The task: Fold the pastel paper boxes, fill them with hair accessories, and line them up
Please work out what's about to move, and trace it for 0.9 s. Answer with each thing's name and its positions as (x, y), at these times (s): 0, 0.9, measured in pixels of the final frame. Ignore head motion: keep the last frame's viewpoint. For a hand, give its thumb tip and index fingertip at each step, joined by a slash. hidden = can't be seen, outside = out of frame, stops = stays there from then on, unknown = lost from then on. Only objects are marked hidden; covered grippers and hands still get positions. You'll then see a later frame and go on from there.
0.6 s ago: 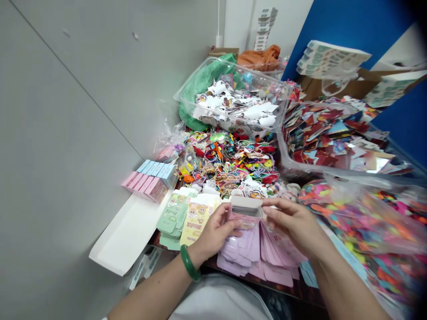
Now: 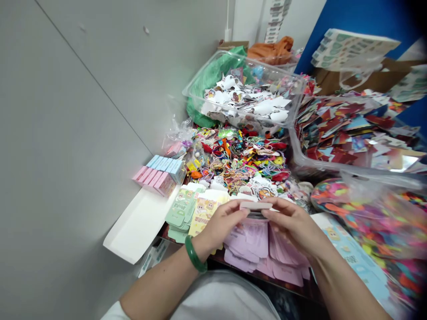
left hand: (249, 210)/(253, 203) (253, 219)/(258, 213)
right hand: (262, 209)/(258, 204) (270, 220)/(261, 215)

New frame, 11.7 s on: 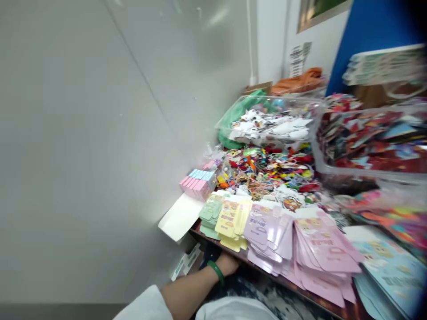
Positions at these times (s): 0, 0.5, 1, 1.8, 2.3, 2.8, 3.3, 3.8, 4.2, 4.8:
purple paper box: (262, 223) (262, 223) (262, 223) (266, 221) (253, 229) (278, 247) (284, 262) (274, 271) (264, 250) (278, 247)
left hand: (253, 252)/(251, 238) (253, 287)/(256, 273) (258, 230)/(255, 215) (249, 216)/(247, 205) (241, 225)/(278, 228) (284, 254)/(296, 239) (295, 263)/(273, 220) (269, 233)/(261, 233) (267, 229)/(273, 216) (296, 248)/(300, 244)

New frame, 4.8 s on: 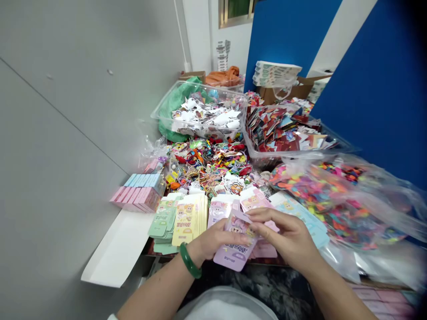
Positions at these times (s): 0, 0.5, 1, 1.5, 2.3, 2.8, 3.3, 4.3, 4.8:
purple paper box: (236, 240) (239, 228) (231, 229) (237, 216) (212, 200) (220, 205) (224, 208) (222, 208) (229, 221)
small printed sticker: hidden hidden hidden hidden (238, 171) (237, 179) (225, 185) hidden hidden
red and gold card: hidden hidden hidden hidden hidden hidden hidden (272, 146) (280, 167)
left hand: (253, 242)/(252, 231) (256, 239)/(254, 230) (250, 232)/(248, 226) (228, 210)/(229, 194) (213, 204)/(210, 194) (220, 209)/(218, 191) (224, 207)/(221, 190) (221, 205)/(220, 193) (224, 221)/(224, 202)
right hand: (251, 225)/(249, 221) (251, 220)/(244, 215) (242, 223)/(233, 205) (237, 195)/(237, 203) (240, 167)/(245, 171) (245, 173)/(249, 179) (234, 183)/(231, 186) (274, 137)/(278, 137) (291, 145)/(297, 141)

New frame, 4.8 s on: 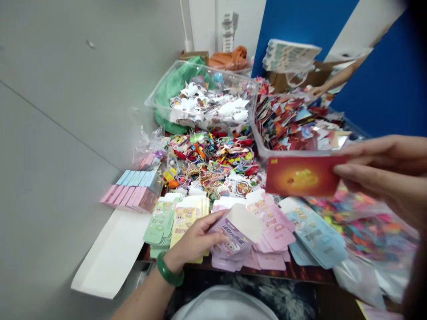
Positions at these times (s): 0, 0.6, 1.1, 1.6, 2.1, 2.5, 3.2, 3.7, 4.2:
red and gold card: (304, 176) (260, 231) (239, 226) (240, 223) (241, 224) (241, 221) (240, 211) (244, 223) (240, 225)
bright pink hair accessory: hidden hidden hidden hidden hidden (376, 170) (240, 210) hidden hidden
left hand: (229, 237)/(229, 210) (229, 243)/(230, 217) (228, 233)/(227, 214) (229, 229)/(225, 213) (231, 230)/(227, 213) (229, 228)/(225, 212) (235, 228)/(235, 211) (232, 236)/(232, 219) (229, 239)/(231, 223)
right hand: (326, 150)/(329, 144) (283, 227)/(269, 226) (308, 192)/(296, 190) unknown

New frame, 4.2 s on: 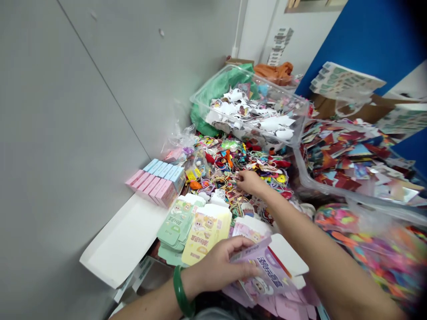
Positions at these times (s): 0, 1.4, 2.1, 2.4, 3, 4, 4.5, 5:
purple paper box: (267, 271) (270, 250) (267, 252) (272, 248) (275, 254) (279, 262) (118, 203) (124, 201)
red and gold card: (279, 261) (272, 237) (268, 247) (272, 244) hidden hidden hidden hidden
left hand: (265, 274)/(263, 252) (264, 255)/(258, 234) (259, 247)/(268, 234) (267, 237)/(271, 230) (271, 253)/(271, 245) (266, 265)/(269, 257) (116, 207)/(118, 201) (123, 208)/(123, 200)
right hand: (236, 184)/(237, 183) (301, 237)/(296, 234) (282, 246)/(276, 236) (279, 240)/(274, 233) (285, 256)/(283, 252) (299, 271)/(288, 262) unknown

